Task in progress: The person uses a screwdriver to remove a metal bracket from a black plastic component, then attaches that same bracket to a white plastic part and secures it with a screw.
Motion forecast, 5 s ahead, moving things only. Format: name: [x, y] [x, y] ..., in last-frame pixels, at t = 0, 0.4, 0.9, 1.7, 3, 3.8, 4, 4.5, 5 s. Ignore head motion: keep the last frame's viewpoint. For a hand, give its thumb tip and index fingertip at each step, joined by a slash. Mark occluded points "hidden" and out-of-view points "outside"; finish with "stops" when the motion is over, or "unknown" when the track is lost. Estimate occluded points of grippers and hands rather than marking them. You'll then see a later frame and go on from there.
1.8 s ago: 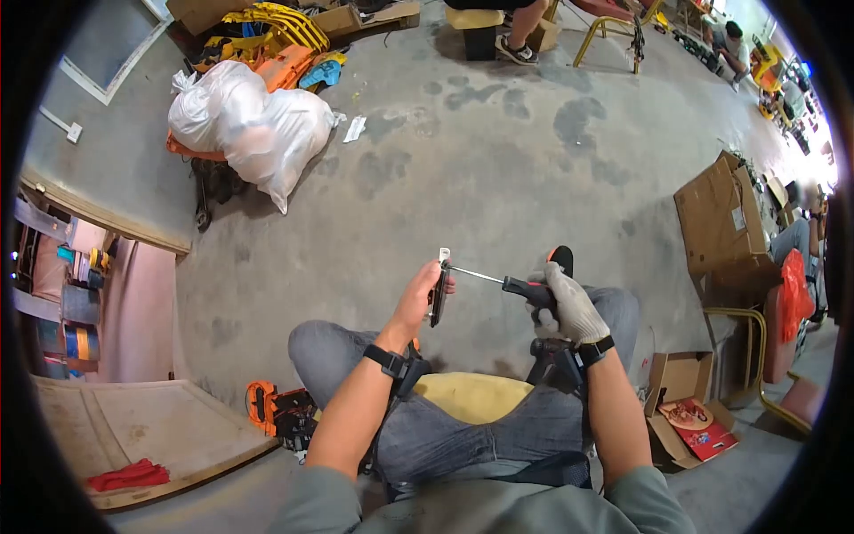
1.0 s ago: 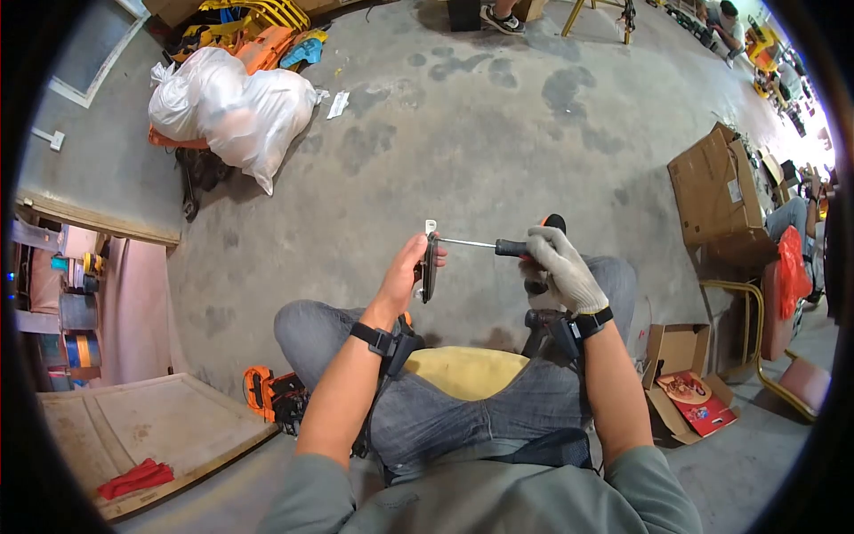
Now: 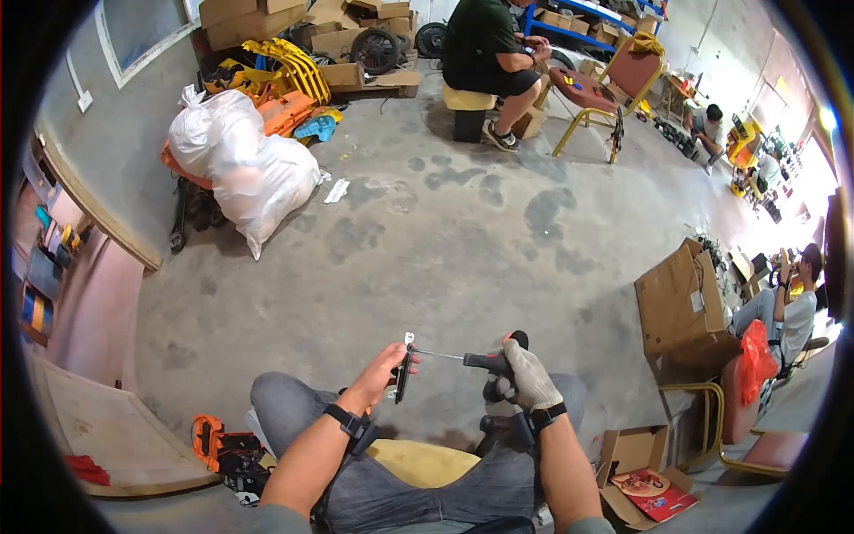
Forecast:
screwdriver with black and red handle: [467, 359] [463, 362] [468, 354] [471, 355] [474, 354] [470, 343] [470, 343] stops
black oval plastic component with metal bracket: [403, 371] [402, 367] [407, 361] [407, 364] [399, 362] [428, 377] [428, 379] [444, 366] [444, 373]
left hand: [402, 345]/[415, 349] [398, 344]/[412, 342] [397, 339]/[414, 334] [397, 341]/[414, 337] [388, 336]/[407, 338] [429, 361]/[440, 361] [434, 361]/[443, 358] [442, 361]/[451, 355] [449, 374]/[454, 359]
right hand: [499, 360]/[492, 363] [501, 350]/[489, 369] [504, 349]/[495, 348] [504, 357]/[493, 353] [507, 349]/[497, 352] [451, 361]/[450, 365] [451, 360]/[451, 363] [452, 359]/[453, 363] [458, 365]/[456, 362]

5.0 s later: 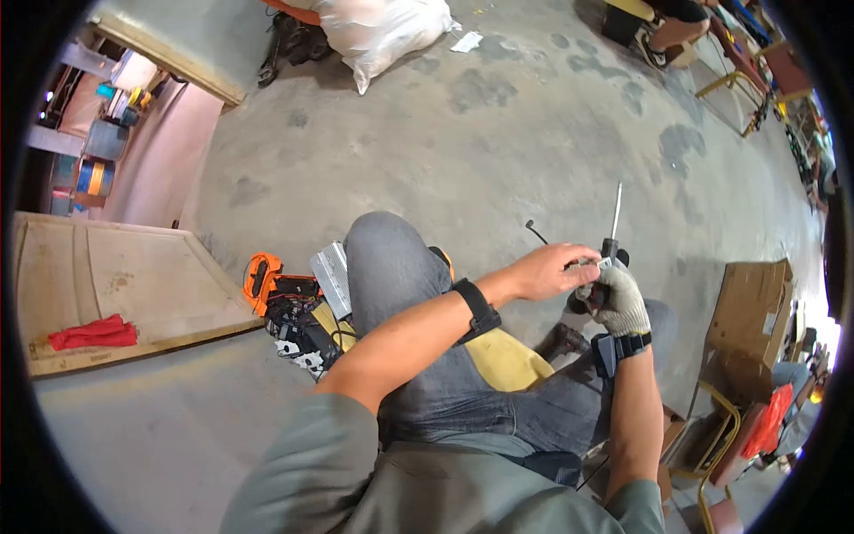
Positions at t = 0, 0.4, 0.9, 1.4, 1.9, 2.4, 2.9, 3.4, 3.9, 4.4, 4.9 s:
screwdriver with black and red handle: [611, 242] [615, 241] [576, 258] [564, 264] [570, 260] [616, 232] [628, 253] [616, 253] stops
black oval plastic component with metal bracket: [582, 270] [585, 271] [534, 219] [539, 213] [539, 207] [539, 222] [538, 229] [543, 231] [546, 237] [551, 222] [548, 219]
left hand: [596, 274]/[597, 257] [598, 274]/[597, 262] [525, 181]/[546, 195] [530, 175]/[551, 196] [529, 171]/[548, 188] [530, 181]/[555, 196] [536, 187]/[553, 186] [549, 205]/[555, 201] [558, 213]/[560, 193] [564, 219]/[569, 199] [562, 222]/[570, 201]
right hand: [596, 266]/[594, 261] [596, 269]/[596, 266] [559, 275]/[564, 275] [549, 275]/[549, 279] [553, 268]/[553, 272] [611, 255]/[612, 253] [653, 276]/[643, 266] [645, 273]/[642, 260] [643, 269]/[638, 256] [646, 264]/[628, 267] [644, 273]/[629, 265]

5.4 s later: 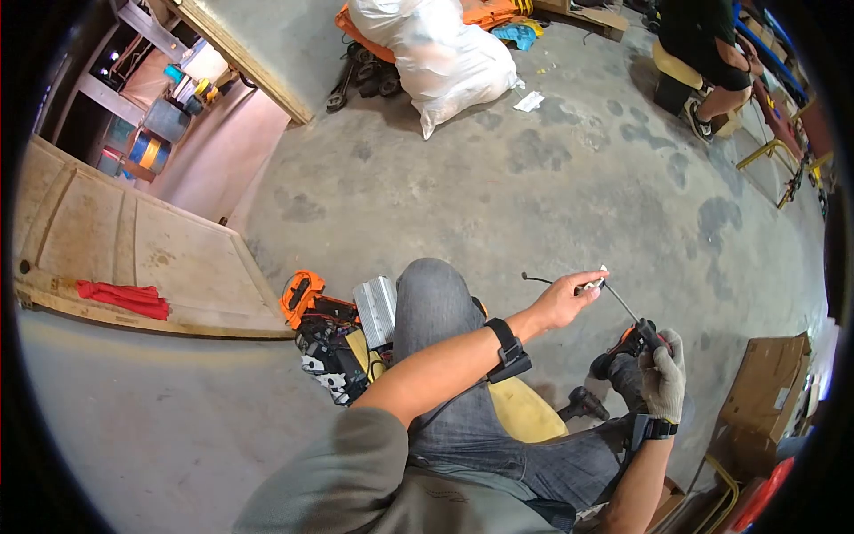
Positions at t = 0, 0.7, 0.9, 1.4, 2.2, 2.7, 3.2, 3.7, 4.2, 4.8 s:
right hand: [678, 340]/[664, 331] [662, 338]/[640, 344] [668, 341]/[661, 329] [681, 332]/[663, 324] [681, 333]/[664, 325] [663, 340]/[656, 330] stops

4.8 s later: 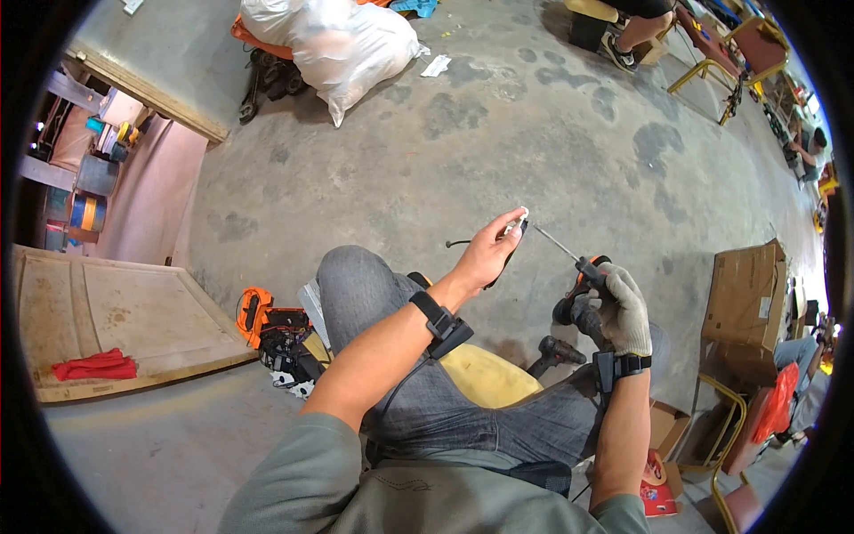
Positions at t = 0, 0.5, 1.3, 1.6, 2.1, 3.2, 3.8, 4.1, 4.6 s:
screwdriver with black and red handle: [580, 263] [593, 255] [583, 240] [586, 241] [580, 245] [585, 261] [605, 269] stops
black oval plastic component with metal bracket: [507, 244] [522, 270] [532, 258] [535, 264] [537, 272] [522, 266] stops
left hand: [521, 230]/[528, 211] [532, 263]/[548, 241] [538, 267]/[551, 242] [540, 273]/[553, 250] [542, 279]/[554, 257] [535, 255]/[547, 231] [528, 242]/[534, 221] stops
right hand: [614, 274]/[602, 266] [562, 274]/[560, 262] [554, 251]/[556, 248] [559, 258]/[557, 252] [559, 266]/[557, 261] [580, 284]/[580, 277] [633, 289]/[631, 275] [635, 279]/[631, 269] [630, 279]/[626, 269]

